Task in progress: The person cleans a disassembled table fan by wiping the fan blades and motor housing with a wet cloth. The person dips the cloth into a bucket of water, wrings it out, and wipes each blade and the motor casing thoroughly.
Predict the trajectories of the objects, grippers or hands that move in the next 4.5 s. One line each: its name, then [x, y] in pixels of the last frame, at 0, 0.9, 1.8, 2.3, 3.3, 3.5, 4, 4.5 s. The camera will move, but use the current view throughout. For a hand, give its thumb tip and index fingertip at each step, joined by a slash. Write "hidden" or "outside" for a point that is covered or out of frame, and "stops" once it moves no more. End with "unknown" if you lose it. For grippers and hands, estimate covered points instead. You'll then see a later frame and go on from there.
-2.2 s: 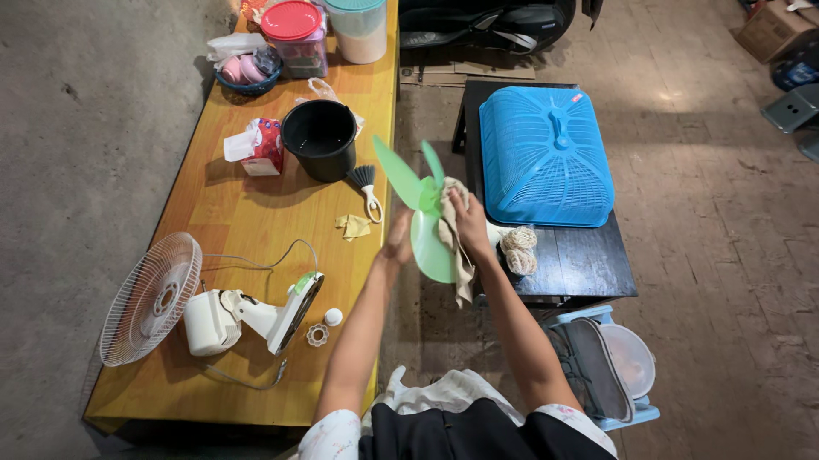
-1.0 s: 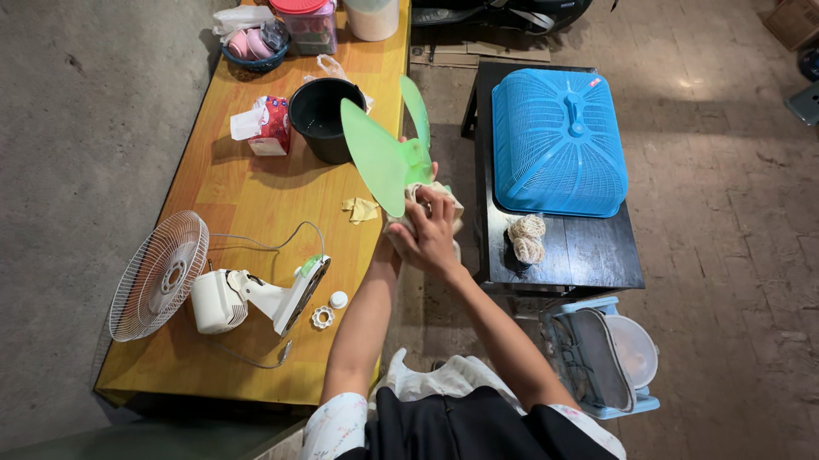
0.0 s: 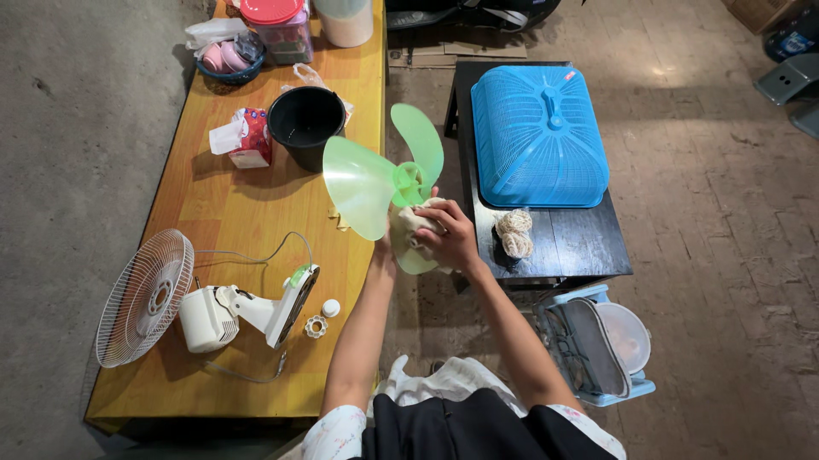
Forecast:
green three-blade fan propeller: [406, 183] [418, 192] [411, 199] [409, 202] [415, 204] [415, 203] [414, 205] [412, 198]
beige cleaning cloth: [417, 227] [456, 232] [438, 203] [435, 205] [442, 206] [440, 201] [441, 206] [443, 213]
left hand: [381, 191]/[404, 170] [388, 185]/[415, 171] [397, 194]/[406, 175] [396, 192]/[407, 174] [406, 198]/[411, 175] [407, 196]/[418, 176] [410, 200]/[413, 173] [400, 185]/[409, 167]
right hand: [417, 233]/[420, 212] [456, 190]/[456, 196] [427, 219]/[445, 189] [426, 217]/[432, 194] [425, 225]/[425, 203] [428, 228]/[426, 204] [429, 230]/[426, 207] [442, 203]/[439, 185]

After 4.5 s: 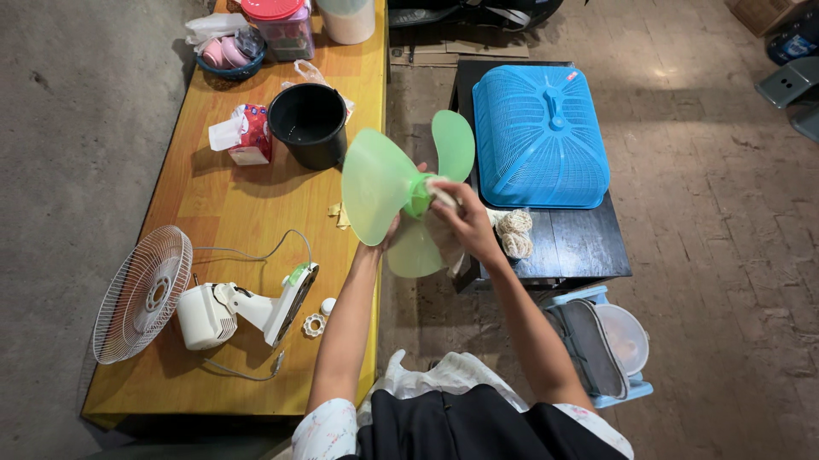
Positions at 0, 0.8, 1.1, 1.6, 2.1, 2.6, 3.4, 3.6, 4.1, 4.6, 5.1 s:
green three-blade fan propeller: [413, 195] [418, 188] [408, 190] [412, 198] [417, 193] [413, 184] [417, 185] [417, 190] [411, 203] [405, 171] [443, 196]
beige cleaning cloth: [444, 211] [442, 208] [451, 209] [431, 218] [425, 229] [438, 201] [430, 201] [442, 206] [459, 221] [447, 212] [433, 267]
left hand: [401, 182]/[410, 164] [410, 187]/[392, 188] [389, 180]/[387, 190] [393, 181]/[394, 194] [404, 184]/[400, 188] [398, 182]/[400, 189] [400, 183]/[407, 205] [404, 187]/[407, 193] [387, 182]/[394, 212] [407, 189]/[387, 180] [442, 206]/[428, 187]
right hand: [443, 201]/[441, 183] [427, 212]/[444, 192] [437, 205]/[457, 183] [432, 227]/[426, 209] [417, 230]/[418, 215] [408, 227]/[406, 209] [413, 227]/[420, 206] [416, 227]/[413, 203] [453, 207]/[468, 186] [471, 198]/[461, 188] [455, 198]/[445, 186]

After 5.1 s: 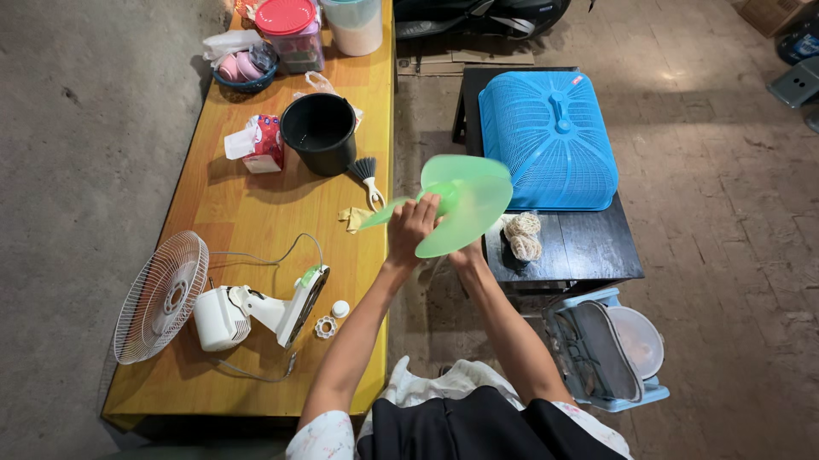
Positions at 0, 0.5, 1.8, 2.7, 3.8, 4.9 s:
green three-blade fan propeller: [447, 199] [409, 197] [407, 216] [399, 238] [423, 242] [463, 202]
beige cleaning cloth: [438, 270] [449, 185] [478, 185] [472, 168] [441, 184] [433, 181]
left hand: [445, 209]/[431, 191] [394, 186]/[396, 205] [384, 199]/[392, 220] [365, 190]/[371, 190] [391, 195]/[402, 195] [397, 196]/[408, 211]
right hand: [459, 201]/[449, 189] [425, 207]/[439, 184] [469, 177]/[475, 178] [487, 170]/[487, 149] [430, 186]/[457, 156] [420, 194]/[441, 170]

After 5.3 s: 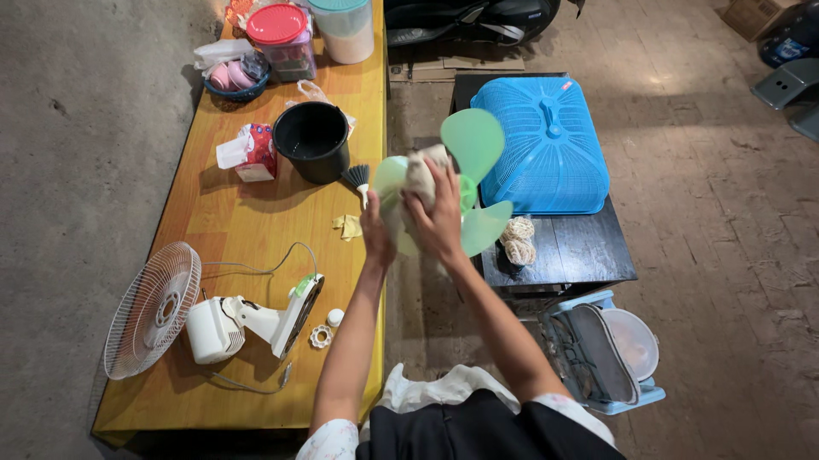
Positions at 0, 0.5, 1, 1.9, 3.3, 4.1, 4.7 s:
green three-blade fan propeller: [466, 192] [439, 187] [424, 205] [425, 244] [412, 204] [429, 183] [416, 176]
beige cleaning cloth: [424, 176] [407, 236] [451, 189] [440, 185] [440, 200] [385, 200] [398, 255]
left hand: [367, 193]/[392, 185] [354, 193]/[382, 182] [359, 199]/[385, 191] [412, 205]/[401, 198] [395, 191]/[391, 185] [374, 212]/[391, 194] [346, 197]/[377, 180]
right hand: [410, 195]/[428, 163] [395, 258]/[396, 231] [435, 192]/[461, 171] [428, 181]/[449, 195] [429, 205]/[442, 196] [371, 219]/[384, 185] [404, 251]/[401, 234]

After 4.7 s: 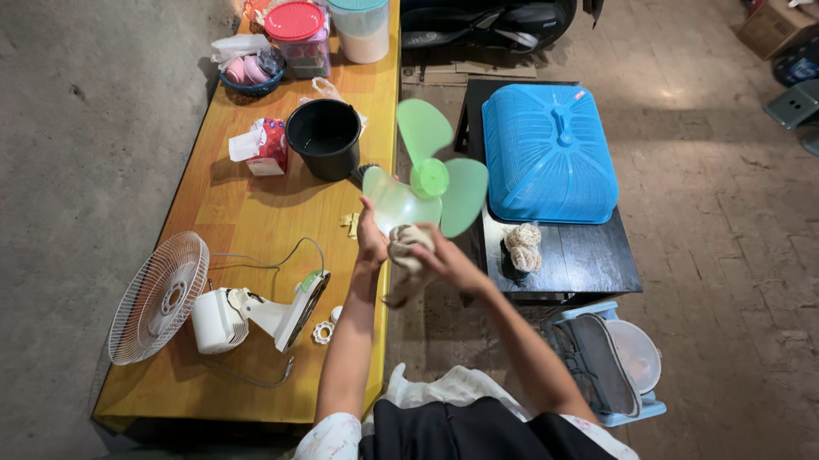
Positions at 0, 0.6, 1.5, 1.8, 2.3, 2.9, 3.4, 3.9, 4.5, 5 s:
green three-blade fan propeller: [430, 178] [451, 191] [430, 177] [448, 180] [423, 195] [420, 213] [420, 223] [419, 238] [415, 239] [424, 249]
beige cleaning cloth: [408, 254] [407, 231] [444, 223] [457, 205] [444, 216] [432, 198] [476, 206] [436, 204] [455, 205] [460, 189]
left hand: [359, 195]/[391, 179] [372, 212]/[403, 202] [356, 199]/[386, 181] [374, 208]/[403, 192] [397, 184]/[398, 200] [404, 196]/[405, 205] [398, 200]/[400, 218] [392, 205]/[397, 233] [391, 198]/[394, 225] [408, 207]/[403, 232]
right hand: [415, 251]/[412, 234] [419, 198]/[423, 183] [438, 238]/[450, 210] [441, 209]/[468, 195] [435, 225]/[455, 205] [427, 203]/[437, 185] [470, 189]/[484, 173] [443, 219]/[425, 203] [455, 214]/[443, 192] [462, 188]/[470, 167]

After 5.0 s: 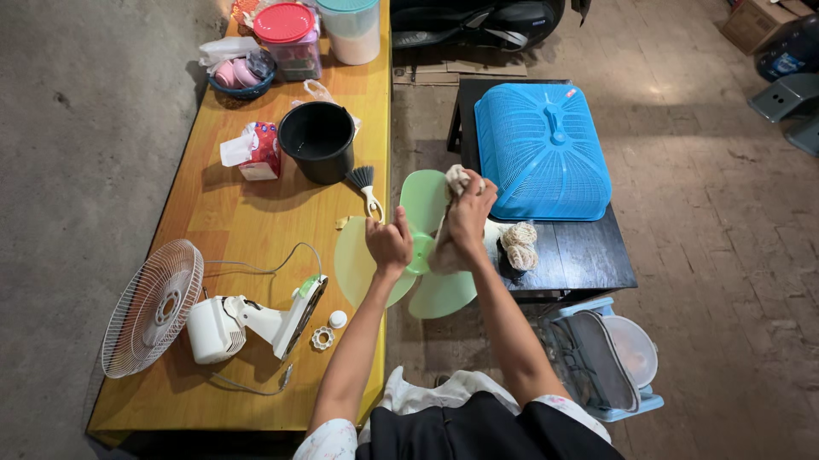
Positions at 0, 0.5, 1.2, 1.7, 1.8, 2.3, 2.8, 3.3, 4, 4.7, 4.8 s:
green three-blade fan propeller: [420, 253] [429, 268] [411, 253] [385, 234] [386, 235] [383, 231] [381, 215] [389, 216] [434, 213] [421, 208] [421, 212]
beige cleaning cloth: [454, 192] [438, 189] [465, 196] [470, 225] [460, 220] [472, 210] [442, 263] [466, 240] [413, 280] [438, 256] [447, 254]
left hand: [402, 212]/[398, 236] [422, 221]/[416, 241] [383, 202]/[389, 232] [354, 199]/[360, 223] [354, 200]/[361, 223] [363, 198]/[362, 208] [348, 184]/[351, 199] [363, 182]/[363, 193] [408, 226]/[421, 216] [398, 215]/[407, 206] [404, 215]/[411, 207]
right hand: [457, 191]/[464, 169] [436, 194]/[450, 175] [457, 196]/[469, 181] [474, 205]/[470, 196] [451, 224]/[459, 203] [457, 210]/[469, 197] [403, 272]/[395, 253] [452, 222]/[463, 207] [410, 283]/[402, 254] [443, 235]/[442, 210] [448, 223]/[450, 209]

